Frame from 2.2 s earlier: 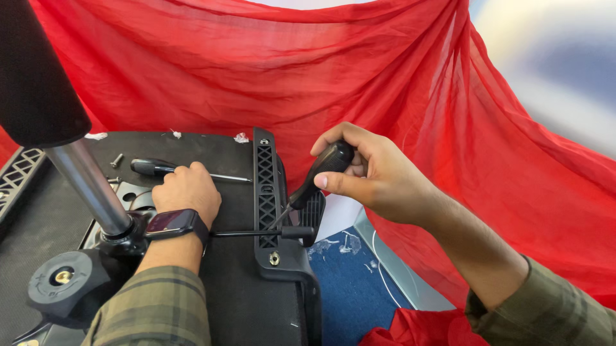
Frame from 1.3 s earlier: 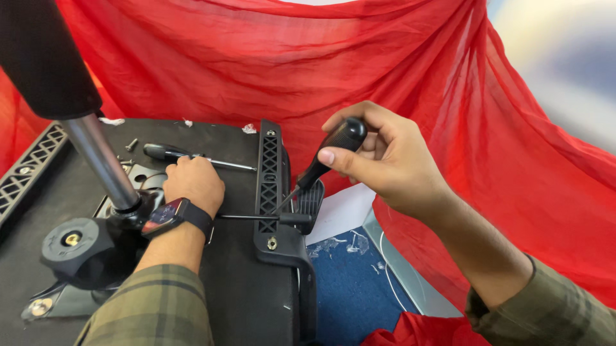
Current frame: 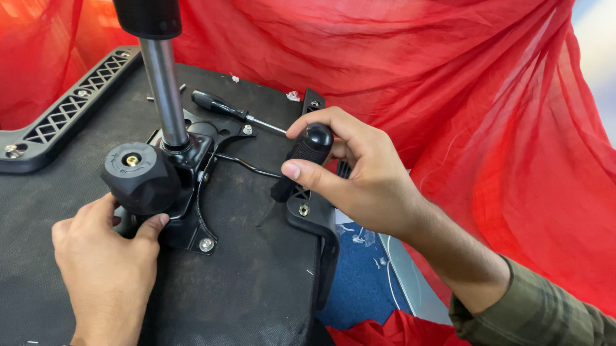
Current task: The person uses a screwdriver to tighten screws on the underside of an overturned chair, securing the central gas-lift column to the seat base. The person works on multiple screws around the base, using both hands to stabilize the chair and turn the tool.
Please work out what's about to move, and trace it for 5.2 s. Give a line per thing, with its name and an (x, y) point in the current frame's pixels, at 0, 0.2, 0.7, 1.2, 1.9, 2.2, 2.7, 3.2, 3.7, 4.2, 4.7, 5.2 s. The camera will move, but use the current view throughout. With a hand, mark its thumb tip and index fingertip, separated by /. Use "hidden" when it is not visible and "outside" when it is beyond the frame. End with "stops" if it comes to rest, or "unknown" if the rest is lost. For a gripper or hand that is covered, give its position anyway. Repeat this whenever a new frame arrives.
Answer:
black-handled screwdriver: (300, 163) (299, 158) (259, 155) (227, 166) (219, 163) (218, 161) (210, 163) (211, 165) (252, 152) (251, 159) (225, 165) (216, 170)
black office chair: (179, 168) (177, 168) (168, 169) (162, 169) (128, 179) stops
left hand: (163, 222)/(124, 203) (161, 218)/(125, 204) (164, 230)/(125, 203) (197, 243)/(133, 214) (205, 250)/(206, 230) (207, 248)/(208, 233) (211, 251)/(209, 235) (220, 248)/(212, 241) (217, 249)/(214, 244) (219, 252)/(211, 246) stops
right hand: (289, 169)/(291, 138) (296, 152)/(300, 125) (254, 135)/(263, 110) (211, 148)/(226, 124) (200, 134)/(233, 124) (203, 133)/(233, 123) (198, 149)/(218, 113) (195, 151)/(216, 131) (248, 129)/(272, 123) (253, 141)/(270, 122) (209, 155)/(229, 121) (192, 104)/(216, 133)

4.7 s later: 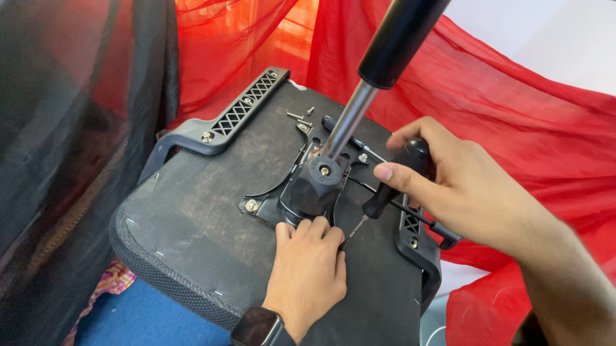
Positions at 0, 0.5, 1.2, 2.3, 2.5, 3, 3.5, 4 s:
right hand: (388, 177)/(400, 156) (406, 140)/(397, 162) (401, 166)/(400, 164) (393, 176)/(413, 145) (399, 168)/(416, 169) (405, 167)/(419, 169) (404, 165)/(419, 171) (403, 171)/(419, 147)

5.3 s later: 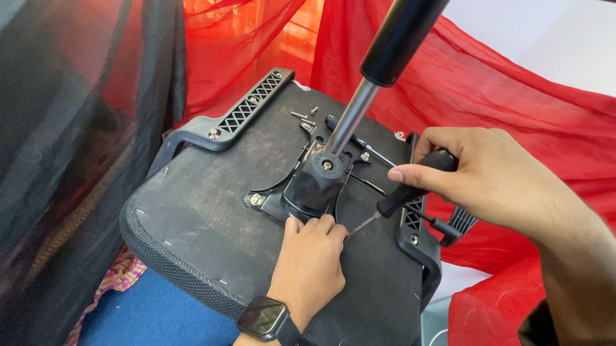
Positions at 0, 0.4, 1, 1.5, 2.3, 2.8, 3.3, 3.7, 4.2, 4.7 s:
left hand: (338, 250)/(342, 242) (348, 247)/(338, 243) stops
right hand: (399, 177)/(427, 182) (401, 194)/(404, 155) (401, 190)/(403, 163) (393, 193)/(387, 165) (401, 176)/(420, 177) (404, 179)/(416, 169) (398, 194)/(395, 173) (406, 186)/(419, 176) (408, 175)/(422, 166) (410, 170)/(430, 161)

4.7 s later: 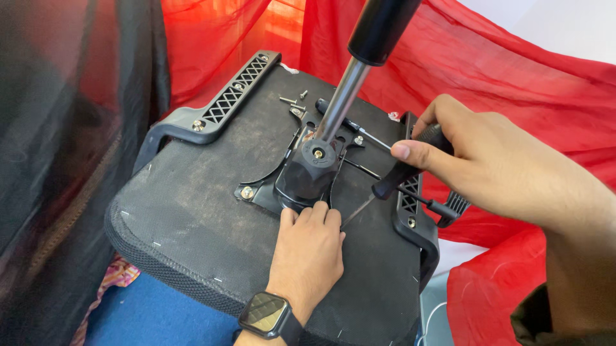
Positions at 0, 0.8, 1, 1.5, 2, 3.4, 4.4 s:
black-handled screwdriver: (399, 172) (403, 174) (404, 175) (393, 171) (389, 165) stops
right hand: (407, 156)/(428, 145) (399, 188)/(392, 153) (419, 156)/(447, 149) (390, 150)/(414, 126) (377, 150)/(408, 111) (380, 168)/(371, 156) (375, 151)/(387, 147)

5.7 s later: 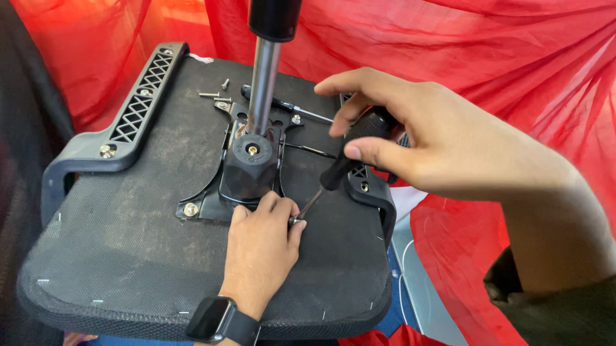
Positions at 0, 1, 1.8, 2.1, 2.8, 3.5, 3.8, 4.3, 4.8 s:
black-handled screwdriver: (348, 159) (375, 146) (422, 114) (400, 137) (401, 136) (380, 116) (369, 104) (291, 117) (274, 67)
black office chair: (255, 154) (255, 154) (255, 154) (255, 154) (259, 156) (250, 153) (257, 152) (266, 153) (270, 150)
left hand: (302, 224)/(293, 220) (305, 225)/(295, 216) (232, 223)/(199, 207) (198, 214)/(190, 202) (210, 206)/(196, 195) (220, 204)/(205, 198) (234, 208)/(223, 201) (255, 225)/(254, 210) (286, 237)/(281, 224)
right hand: (348, 153)/(320, 89) (381, 143)/(370, 125) (414, 78)/(425, 66) (379, 109)/(386, 95) (380, 114)/(384, 95) (364, 103)/(372, 55) (355, 75)/(365, 27) (271, 108)/(281, 54) (259, 68)/(274, 16)

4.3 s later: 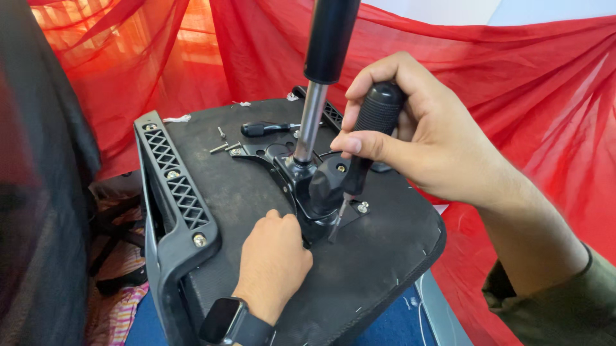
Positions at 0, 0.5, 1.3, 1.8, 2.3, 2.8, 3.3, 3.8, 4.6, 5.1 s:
black-handled screwdriver: (366, 151) (336, 107) (279, 106) (274, 105) (267, 104) (264, 103) (251, 102) (253, 102) (255, 98) (259, 98)
black office chair: (303, 180) (306, 177) (317, 174) stops
left hand: (296, 250)/(291, 235) (327, 257)/(319, 245) (253, 187)/(243, 172) (262, 180)/(242, 164) stops
right hand: (348, 144)/(354, 98) (320, 108)/(338, 66) (272, 97)/(286, 82) (265, 94)/(279, 81) (256, 88)/(279, 73) (252, 91)/(288, 74) (253, 107)/(243, 75) (248, 105)/(249, 59) (250, 100)/(240, 59) (247, 83)/(278, 70)

